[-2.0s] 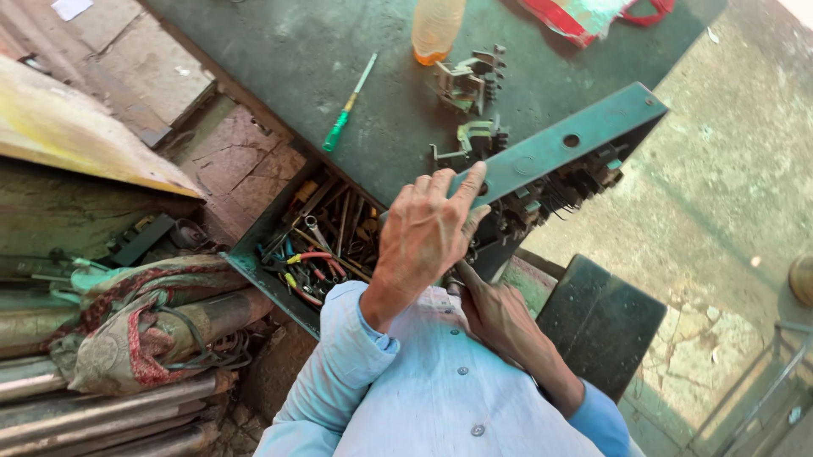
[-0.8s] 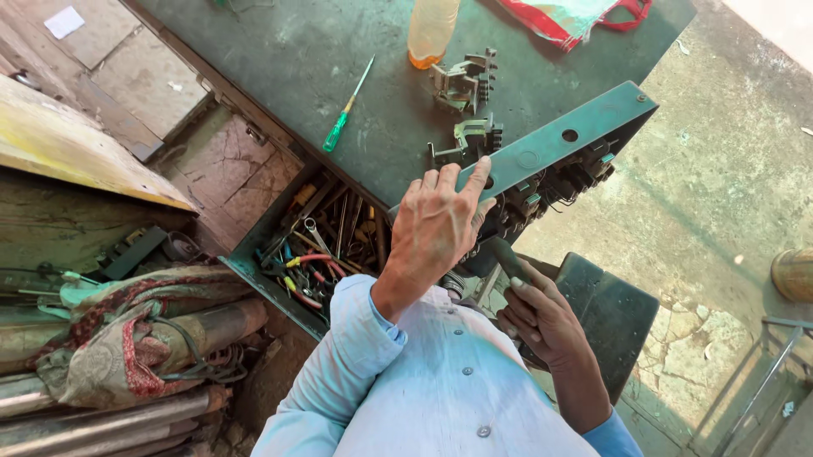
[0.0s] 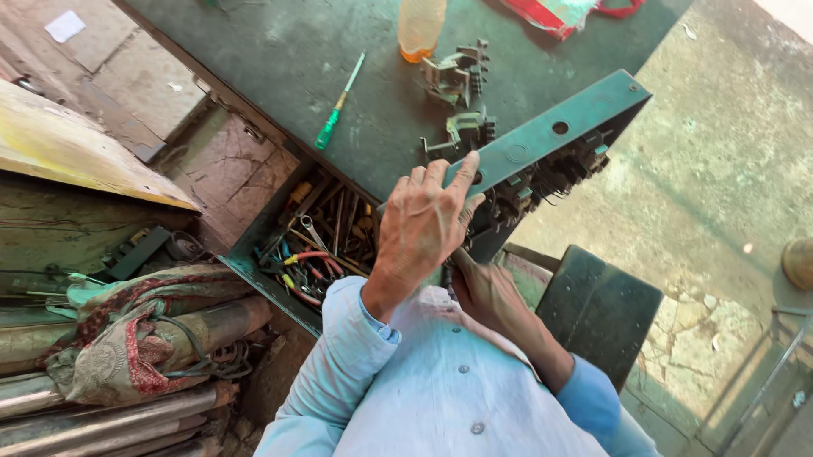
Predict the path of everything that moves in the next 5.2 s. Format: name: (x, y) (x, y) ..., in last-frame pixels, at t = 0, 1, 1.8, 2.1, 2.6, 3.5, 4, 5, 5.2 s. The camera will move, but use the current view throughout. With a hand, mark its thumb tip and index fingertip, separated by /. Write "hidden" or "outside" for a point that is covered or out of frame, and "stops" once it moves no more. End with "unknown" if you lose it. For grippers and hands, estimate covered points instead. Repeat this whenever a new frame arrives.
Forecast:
flat dark metal file: (462, 260) (458, 266) (451, 273) (457, 274) (461, 278) (458, 276) (458, 269) stops
right hand: (460, 287)/(457, 261) (455, 291)/(452, 264) (458, 290)/(451, 249) (462, 297)/(454, 259) (469, 303)/(459, 261) (454, 292)/(452, 255) (454, 285)/(452, 269) (458, 289)/(452, 252) (459, 291)/(451, 254)

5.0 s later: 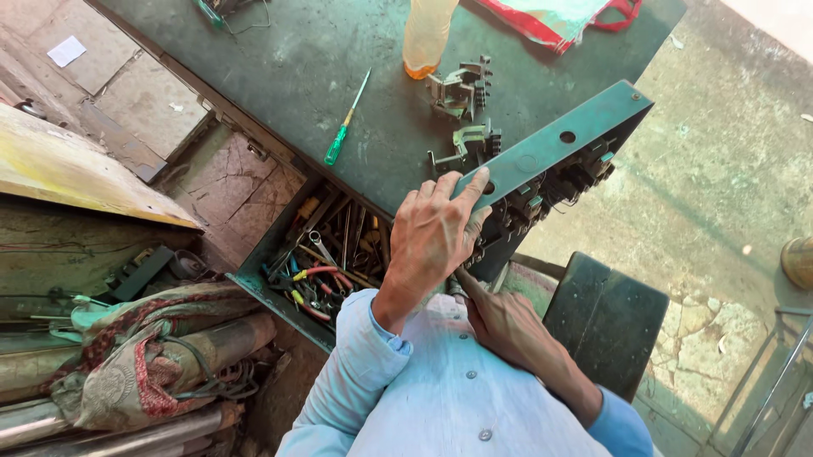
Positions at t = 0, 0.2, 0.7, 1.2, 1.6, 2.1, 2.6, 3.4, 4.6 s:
left hand: (487, 210)/(482, 167) (488, 214)/(483, 168) (486, 210)/(481, 167) (486, 209)/(482, 165) (485, 207)/(481, 165) (490, 205)/(485, 166) (479, 211)/(474, 171) (472, 207)/(463, 168) (473, 201)/(467, 160)
right hand: (469, 298)/(461, 260) (470, 299)/(460, 263) (466, 298)/(461, 277) (466, 296)/(456, 253) (464, 301)/(456, 259) (469, 300)/(461, 259) (460, 301)/(450, 262) (450, 281)/(449, 277) (457, 283)/(454, 261)

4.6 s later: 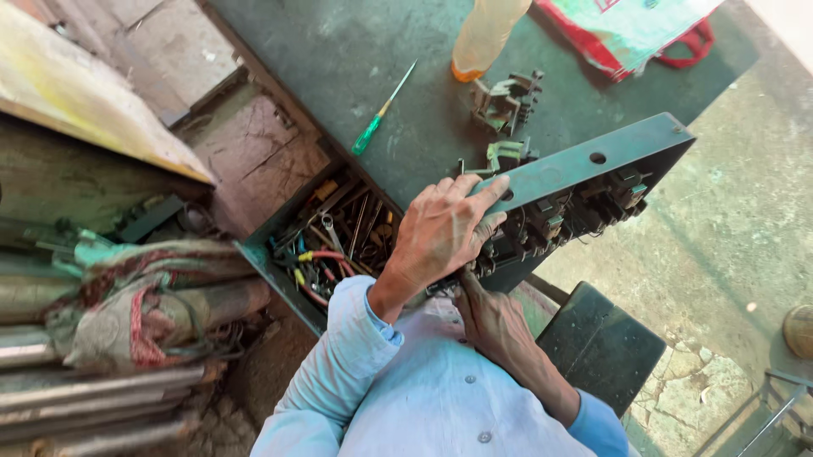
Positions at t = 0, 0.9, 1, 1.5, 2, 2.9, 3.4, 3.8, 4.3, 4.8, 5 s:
flat dark metal file: (467, 279) (467, 283) (466, 287) (465, 282) (462, 283) (462, 281) (477, 301) (528, 312) (524, 286) (513, 258) (517, 256)
left hand: (500, 221)/(502, 179) (496, 226)/(498, 187) (496, 227)/(497, 190) (495, 227)/(496, 189) (493, 226)/(496, 188) (495, 226)/(498, 187) (492, 227)/(495, 192) (493, 228)/(492, 190) (494, 248)/(479, 224) (498, 273)/(511, 231) (504, 267)/(483, 230)
right hand: (462, 294)/(462, 272) (464, 309)/(462, 273) (463, 306)/(463, 285) (460, 306)/(458, 272) (456, 305)/(458, 276) (456, 302)/(459, 284) (481, 320)/(479, 290) (535, 305)/(517, 300) (528, 288)/(518, 279) (509, 269)/(518, 265) (510, 267)/(520, 263)

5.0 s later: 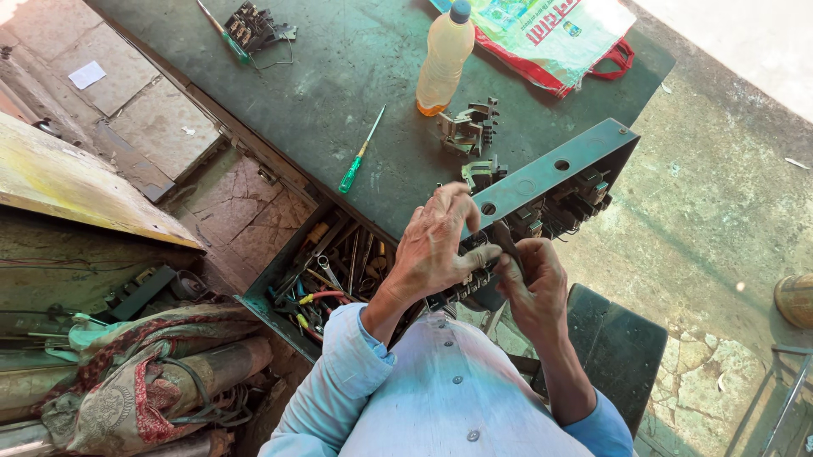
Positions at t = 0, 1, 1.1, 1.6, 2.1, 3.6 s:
flat dark metal file: (506, 248) (504, 263) (505, 262) (511, 259) (508, 257) (515, 263)
left hand: (495, 256)/(470, 225) (496, 263)/(479, 251) (498, 272)/(494, 237) (498, 268)/(474, 228) (498, 260)/(480, 244) (508, 275)/(482, 234)

